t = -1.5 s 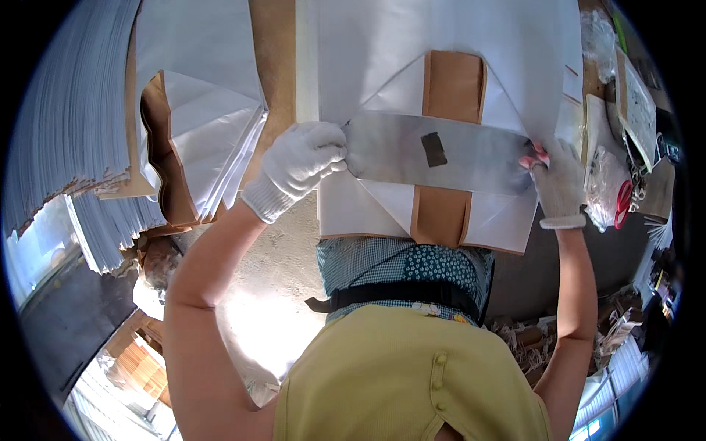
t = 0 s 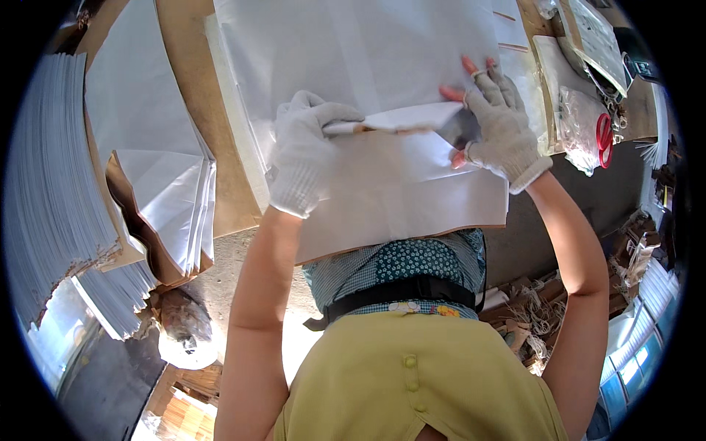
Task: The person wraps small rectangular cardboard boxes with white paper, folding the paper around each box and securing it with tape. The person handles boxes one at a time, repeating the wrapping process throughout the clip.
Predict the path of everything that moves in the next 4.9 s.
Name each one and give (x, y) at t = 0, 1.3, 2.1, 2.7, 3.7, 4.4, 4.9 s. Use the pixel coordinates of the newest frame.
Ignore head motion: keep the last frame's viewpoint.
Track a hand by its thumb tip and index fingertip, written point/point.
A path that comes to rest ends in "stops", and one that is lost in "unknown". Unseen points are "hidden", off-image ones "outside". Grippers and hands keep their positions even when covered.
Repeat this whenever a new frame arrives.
gray metal folding template: (425, 132) (370, 156) outside stops
white paper bag with brown lining: (373, 72) (360, 63) (144, 126) (129, 120) stops
white paper bag with brown lining: hidden hidden (358, 34) (378, 47) (374, 41) (355, 30) outside
left hand: (351, 139)/(351, 118) (255, 190)/(268, 176) (96, 231)/(106, 224) (262, 211)/(275, 196) (320, 125)/(312, 105) (334, 109)/(312, 99) (356, 87)/(349, 37)
right hand: (466, 148)/(448, 87) (478, 141)/(475, 101) (540, 71)/(542, 45) (515, 224)/(510, 210) (493, 86)/(494, 73) (448, 79)/(460, 42) (479, 62)/(488, 41)

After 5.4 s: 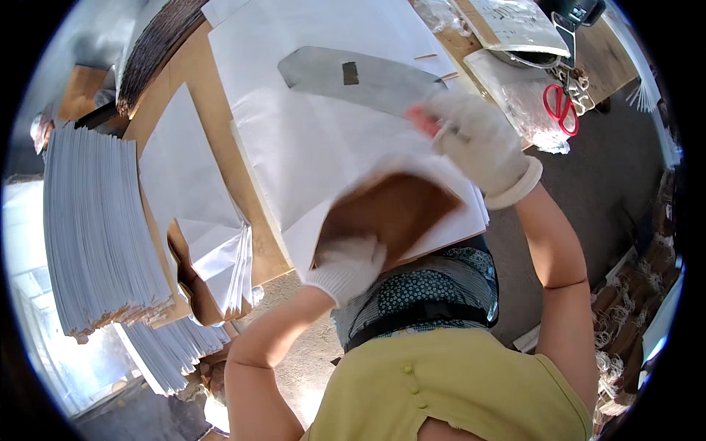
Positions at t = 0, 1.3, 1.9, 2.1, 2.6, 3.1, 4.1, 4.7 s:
white paper bag with brown lining: (336, 116) (345, 129) (338, 127) (342, 128) (346, 126) (347, 126) (342, 121) (336, 89)
left hand: (371, 262)/(373, 250) (377, 146)/(359, 149) (290, 186)/(289, 162) (281, 196)/(298, 181) (252, 188)/(298, 174) (312, 192)/(297, 167) (355, 189)/(322, 161) (347, 190)/(314, 155)
right hand: (428, 139)/(426, 128) (424, 219)/(412, 186) (392, 190)/(386, 143) (371, 170)/(361, 127) (324, 215)/(322, 200) (394, 187)/(382, 173) (342, 181)/(335, 154) outside

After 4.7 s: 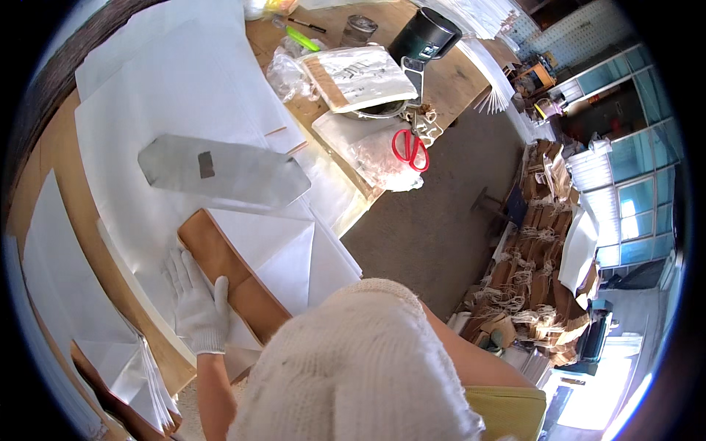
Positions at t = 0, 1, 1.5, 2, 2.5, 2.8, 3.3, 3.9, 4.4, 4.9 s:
gray metal folding template: (217, 169) (217, 169) (217, 169) (216, 165) (269, 257) (241, 281) (233, 288) (228, 287) (233, 260) hidden
white paper bag with brown lining: (204, 193) (204, 193) (204, 193) (204, 193) (204, 193) (204, 193) (208, 233) (210, 235) (210, 223) (204, 230)
left hand: (220, 280)/(180, 251) (221, 283)/(178, 254) (228, 278)/(186, 255) (225, 301)/(187, 281) (211, 336)/(184, 319) (205, 338)/(195, 327) (224, 343)/(214, 329) (238, 325)/(229, 323) (217, 279)/(195, 260) (237, 305)/(232, 289)

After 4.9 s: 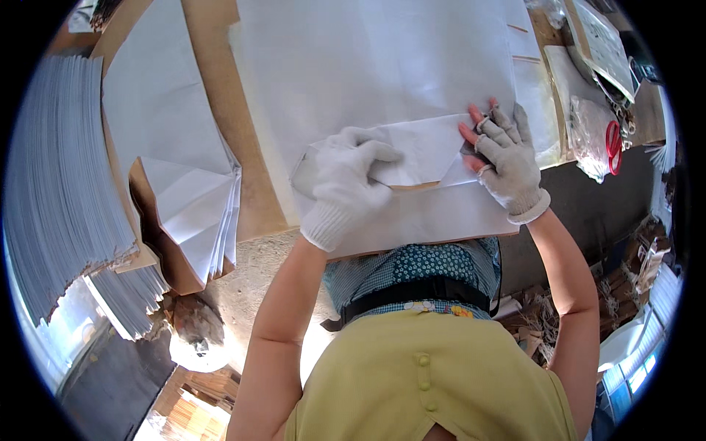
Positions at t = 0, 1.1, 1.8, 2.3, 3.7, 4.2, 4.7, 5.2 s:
gray metal folding template: hidden (391, 154) (424, 46) stops
white paper bag with brown lining: (381, 77) (369, 52) (162, 142) (163, 120) stops
white paper bag with brown lining: hidden hidden (385, 54) (394, 57) (385, 53) (379, 24) (376, 46) (364, 62)
left hand: (385, 178)/(390, 157) (279, 193)/(294, 179) (119, 237)/(130, 238) (267, 214)/(268, 198) (349, 116)/(337, 103) (349, 97)/(349, 73) (389, 192)/(403, 158) (436, 251)/(426, 238)
right hand: (473, 159)/(464, 125) (493, 157)/(489, 111) (547, 92)/(549, 67) (530, 229)/(519, 207) (402, 102)/(395, 63) (505, 96)/(511, 66) (493, 135)/(487, 122) (488, 154)/(494, 138)

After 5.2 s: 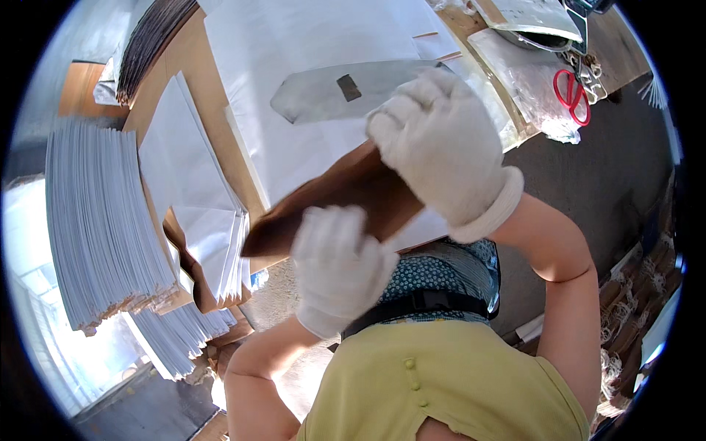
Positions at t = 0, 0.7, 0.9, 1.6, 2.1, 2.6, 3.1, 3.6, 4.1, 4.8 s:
gray metal folding template: (351, 89) (351, 89) (351, 89) (351, 89) (351, 89) (351, 89) (351, 89) (351, 89) (364, 86) (360, 183)
white paper bag with brown lining: (325, 116) (333, 114) (345, 112) (342, 130) (326, 111) (315, 121) (293, 135) (309, 122) (292, 118) (292, 118)
left hand: (386, 251)/(370, 240) (406, 160)/(412, 149) (414, 179)/(423, 154) (375, 134)/(370, 132) (273, 168)/(282, 146) (242, 180)/(284, 163) (301, 185)/(293, 157) (337, 179)/(307, 152) (338, 194)/(307, 164) (313, 230)/(302, 214)
right hand: (391, 154)/(385, 139) (464, 140)/(460, 134) (445, 171)/(442, 144) (420, 206)/(411, 168) (395, 175)/(388, 129) (324, 199)/(313, 182) (352, 172)/(331, 156) (403, 263)/(375, 253) (445, 84)/(452, 62) (456, 139)/(457, 123)

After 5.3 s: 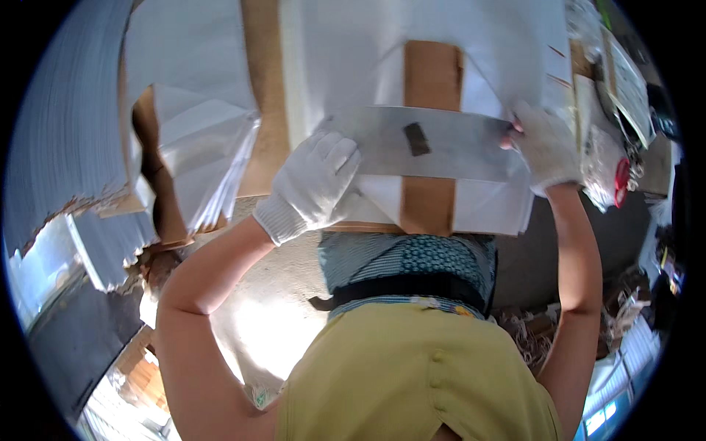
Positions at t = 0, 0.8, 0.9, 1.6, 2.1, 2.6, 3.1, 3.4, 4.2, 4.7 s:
gray metal folding template: (420, 142) (419, 133) (428, 121) (434, 132) (438, 140) (421, 140) (482, 65) (474, 41) stops
white paper bag with brown lining: (425, 72) (432, 79) (433, 75) (425, 62) (437, 65) (430, 57) (330, 36) (181, 73) (182, 92) (182, 92)
white paper bag with brown lining: hidden hidden hidden hidden hidden hidden hidden (423, 39) (447, 46) (436, 40)
left hand: (350, 180)/(353, 163) (381, 164)/(379, 141) (376, 138)/(371, 98) (401, 155)/(411, 140) (410, 126)/(408, 103) (308, 150)/(304, 133) (214, 118)/(212, 113) (109, 173)/(119, 173) (316, 150)/(316, 145) (330, 97)/(320, 125)
right hand: (514, 136)/(520, 121) (492, 176)/(500, 147) (491, 168)/(499, 125) (490, 163)/(489, 128) (431, 125)/(425, 93) (522, 157)/(522, 124) (573, 101)/(573, 84) (579, 112)/(587, 88) (585, 176)/(584, 164) (543, 106)/(539, 112)

